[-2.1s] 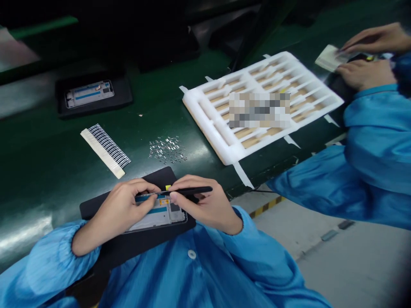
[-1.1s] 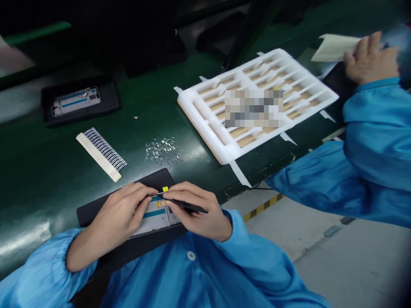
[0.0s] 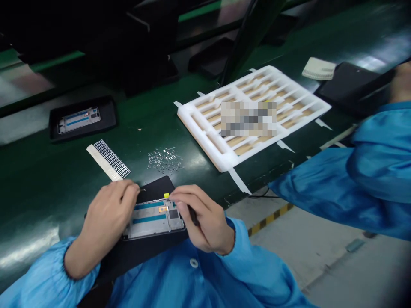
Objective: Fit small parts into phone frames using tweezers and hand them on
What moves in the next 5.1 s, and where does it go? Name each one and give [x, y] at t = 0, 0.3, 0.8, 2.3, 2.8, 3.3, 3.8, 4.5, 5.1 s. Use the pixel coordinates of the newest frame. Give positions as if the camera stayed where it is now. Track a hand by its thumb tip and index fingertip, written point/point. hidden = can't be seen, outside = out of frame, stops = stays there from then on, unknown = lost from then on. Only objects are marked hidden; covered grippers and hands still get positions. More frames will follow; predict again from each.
black tweezers: [191, 212] [186, 212] [180, 211] [222, 204] [214, 203] [214, 200] [218, 195] [217, 174] [206, 168]
silver phone frame with blue strips: [153, 219] [152, 219] [155, 219] [149, 213] [126, 88] [124, 78] [108, 89] stops
silver phone frame with blue strips: [248, 120] [248, 120] [248, 120] [248, 120] [248, 120] [248, 120] [258, 109] [168, 191] [162, 206]
left hand: [134, 195]/[136, 192] [152, 219]/[155, 213] [143, 213]/[147, 208] [146, 225]/[139, 214] [136, 83]/[125, 82] [144, 59]/[142, 53] [264, 109]/[266, 104] [154, 196]/[171, 186] [148, 215]/[167, 210]
right hand: [181, 207]/[167, 200] [172, 215]/[159, 214] [186, 204]/[169, 203] [226, 196]/[199, 192] [214, 197]/[196, 196] [215, 193]/[199, 196] [221, 187]/[202, 193] [204, 170]/[201, 169] [192, 165]/[192, 166]

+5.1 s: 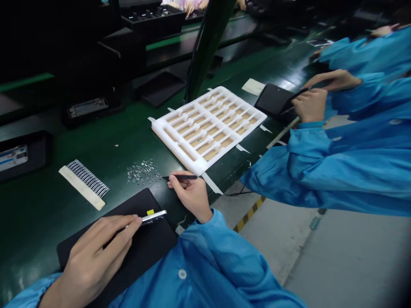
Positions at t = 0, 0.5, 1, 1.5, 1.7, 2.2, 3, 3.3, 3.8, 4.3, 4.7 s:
black tweezers: [181, 177] [190, 185] [163, 207] [162, 206] [162, 206] [163, 209] [163, 222] [163, 223] [162, 222] [160, 221] [178, 210]
silver phone frame with blue strips: [143, 221] [138, 227] [136, 238] [136, 237] [137, 236] [137, 236] [134, 237] [134, 238] [134, 236] [128, 237] [131, 238]
left hand: [127, 233]/[145, 225] [128, 222]/[137, 213] [134, 218]/[143, 215] [135, 217]/[143, 215] [137, 217]/[143, 216] [137, 215]/[142, 215] [134, 217]/[140, 206] [134, 217]/[139, 211] [130, 219]/[139, 215] [105, 197]/[104, 198] [104, 198]/[102, 204]
right hand: [168, 176]/[170, 176] [176, 184]/[175, 182] [149, 215]/[146, 214] [148, 214]/[146, 213] [149, 213]/[146, 212] [151, 213]/[146, 212] [151, 222]/[141, 217] [153, 222]/[142, 219] [152, 222]/[142, 218] [151, 221]/[142, 219] [175, 205]/[159, 213]

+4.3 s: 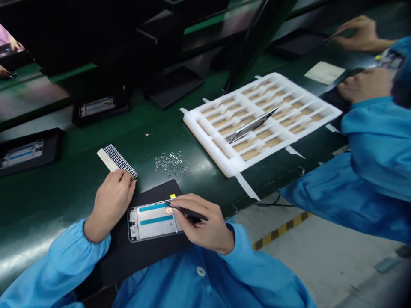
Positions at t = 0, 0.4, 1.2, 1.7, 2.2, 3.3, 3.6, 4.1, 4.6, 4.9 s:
black tweezers: [187, 211] [212, 204] [199, 215] [183, 217] [177, 221] [232, 193] [231, 193] [226, 196] [235, 195] [234, 195]
silver phone frame with blue strips: [157, 220] [160, 221] [161, 222] [164, 221] [165, 220] [162, 218] [161, 218] [138, 133] [146, 92] [140, 98]
left hand: [133, 180]/[131, 181] [132, 181]/[130, 186] [160, 210]/[161, 207] [150, 214]/[153, 209] [154, 213]/[162, 204] [163, 229]/[166, 203] [161, 230]/[166, 203] [146, 139]/[143, 121] [163, 93]/[155, 89] [202, 86]/[193, 86]
right hand: [177, 210]/[169, 206] [209, 198]/[190, 204] [182, 206]/[178, 208] [188, 203]/[175, 200] [177, 207]/[174, 201] [240, 185]/[213, 188] [238, 185]/[213, 189] [230, 188]/[209, 191] [239, 187]/[217, 189] [240, 188]/[216, 191]

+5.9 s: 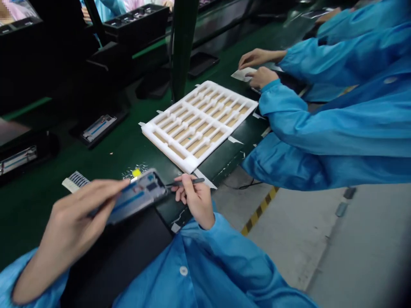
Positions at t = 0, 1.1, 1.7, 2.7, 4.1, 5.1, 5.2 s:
black tweezers: [185, 182] [173, 179] [153, 206] [152, 205] [154, 213] [167, 210] [167, 220]
silver phone frame with blue strips: [134, 197] [132, 226] [131, 233] [129, 232] [126, 234] [121, 233] [122, 232]
left hand: [120, 199]/[133, 183] [121, 222]/[136, 212] [129, 215]/[139, 211] [132, 214]/[138, 214] [126, 219]/[134, 206] [102, 210]/[104, 212] [112, 220]/[116, 216]
right hand: [182, 174]/[174, 182] [161, 180]/[165, 177] [142, 212]/[139, 211] [142, 210]/[138, 209] [145, 215]/[137, 214] [162, 207]/[149, 211] [157, 215]/[143, 215]

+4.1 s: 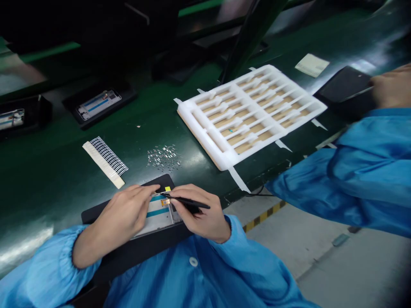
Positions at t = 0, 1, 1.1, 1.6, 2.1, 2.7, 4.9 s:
black tweezers: [187, 201] [215, 203] [214, 215] [187, 213] [180, 206] [172, 219] [229, 189]
silver phone frame with blue strips: [154, 215] [155, 214] [155, 213] [156, 212] [156, 211] [159, 211] [137, 75]
left hand: [151, 198]/[159, 186] [125, 183]/[125, 185] [138, 196]/[141, 193] [151, 208]/[148, 201] [142, 209]/[151, 201] [150, 206]/[158, 196] [152, 74]/[146, 69]
right hand: [175, 200]/[169, 197] [206, 198]/[190, 198] [197, 205]/[184, 202] [184, 200]/[172, 199] [184, 196]/[169, 193] [176, 205]/[169, 193] [234, 184]/[213, 186]

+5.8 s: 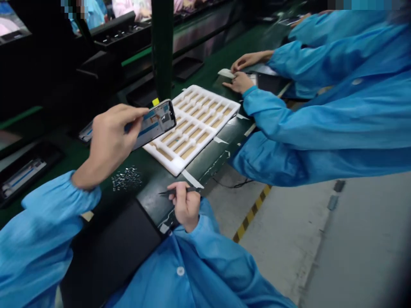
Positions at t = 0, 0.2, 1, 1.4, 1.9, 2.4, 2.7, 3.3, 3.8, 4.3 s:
black tweezers: [179, 190] [173, 182] [157, 184] [159, 186] [137, 214] [136, 214] [136, 212] [135, 217] [136, 222] [140, 213]
silver phone frame with blue strips: [149, 125] [113, 199] [115, 227] [114, 227] [114, 242] [114, 242] [114, 241] [113, 240] [110, 240] [107, 240]
left hand: [140, 119]/[149, 112] [99, 206]/[112, 190] [102, 242]/[112, 224] [99, 241]/[111, 226] [115, 224]/[124, 219] [115, 224]/[124, 220] [117, 223]/[124, 221] [118, 222]/[124, 220] [113, 225]/[120, 215] [91, 207]/[92, 209]
right hand: [179, 183]/[166, 189] [162, 179]/[164, 181] [147, 184]/[150, 182] [149, 187]/[151, 185] [127, 221]/[121, 221] [127, 220]/[121, 220] [127, 218]/[122, 218] [126, 220]/[118, 219] [128, 223]/[116, 222] [132, 216]/[123, 216]

